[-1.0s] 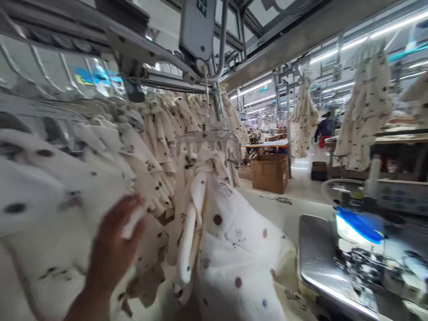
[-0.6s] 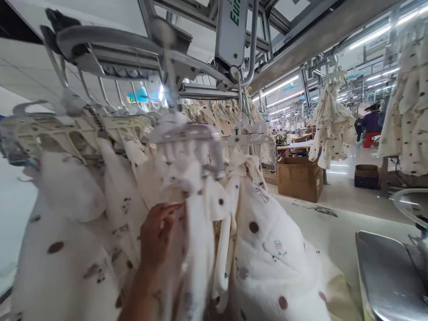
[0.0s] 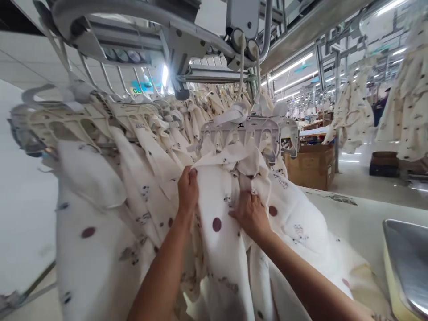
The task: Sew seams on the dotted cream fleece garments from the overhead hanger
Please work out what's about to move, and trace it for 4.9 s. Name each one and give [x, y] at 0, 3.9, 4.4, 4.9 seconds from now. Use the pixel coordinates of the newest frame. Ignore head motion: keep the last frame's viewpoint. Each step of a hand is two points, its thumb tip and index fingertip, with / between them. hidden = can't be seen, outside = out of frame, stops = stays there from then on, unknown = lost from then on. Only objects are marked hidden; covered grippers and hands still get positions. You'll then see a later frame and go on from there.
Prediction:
dotted cream fleece garment on clip hanger: [224, 227] [217, 253] [176, 244] [304, 252]
right hand: [233, 212]/[239, 197] [263, 275]/[256, 265] [211, 273]/[210, 270] outside

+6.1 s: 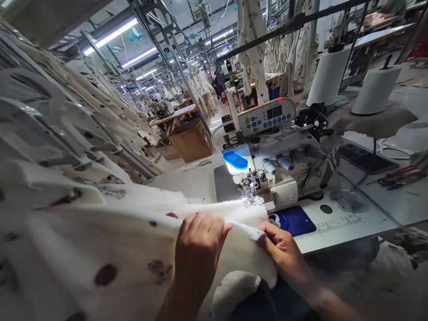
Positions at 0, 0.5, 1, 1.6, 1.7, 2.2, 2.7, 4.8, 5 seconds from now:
dotted cream fleece garment on clip hanger: [137, 254] [158, 231] [161, 229] [164, 238] [163, 239] [166, 244] [156, 248] [11, 310] [13, 305]
left hand: [231, 225]/[226, 234] [240, 203]/[234, 208] [238, 193]/[234, 198] [257, 247]/[263, 238] [259, 252]/[266, 241] [268, 261]/[273, 251] [268, 254]/[274, 249] [166, 231]/[172, 205] unknown
right hand: [255, 234]/[253, 250] [260, 217]/[267, 216] [259, 207]/[256, 195] [257, 243]/[259, 245] [262, 249]/[269, 258] [274, 255]/[284, 274] [284, 250]/[279, 256] unknown

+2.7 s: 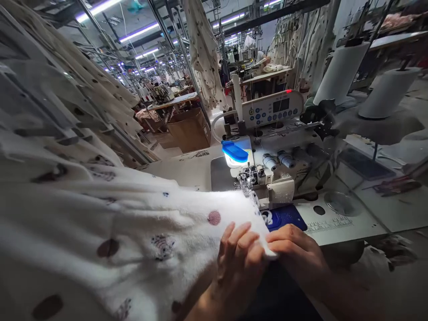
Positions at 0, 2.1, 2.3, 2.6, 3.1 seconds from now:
dotted cream fleece garment on clip hanger: [137, 239] outside outside stops
left hand: [257, 251]/[263, 247] [153, 221]/[163, 194] unknown

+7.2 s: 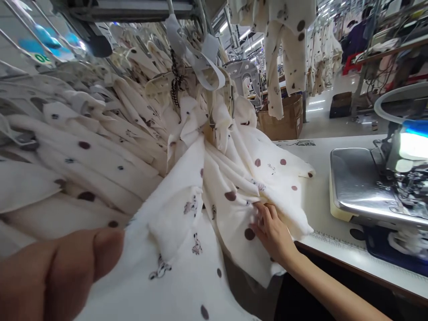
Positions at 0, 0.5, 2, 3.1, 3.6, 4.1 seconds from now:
dotted cream fleece garment on clip hanger: [191, 227] [246, 206] [280, 172] [287, 168] [286, 174] [293, 175]
right hand: [254, 221]/[253, 205] [331, 257]/[333, 269] [426, 212]/[408, 218] [419, 218]/[427, 192] [385, 231]/[385, 236] outside/[426, 275]

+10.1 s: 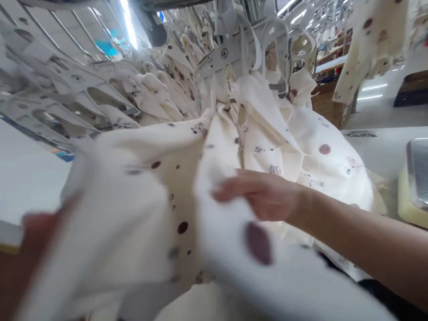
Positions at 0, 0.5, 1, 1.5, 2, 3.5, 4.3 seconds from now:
dotted cream fleece garment on clip hanger: hidden hidden [264, 204] [287, 168] [310, 154] [335, 149] [350, 147]

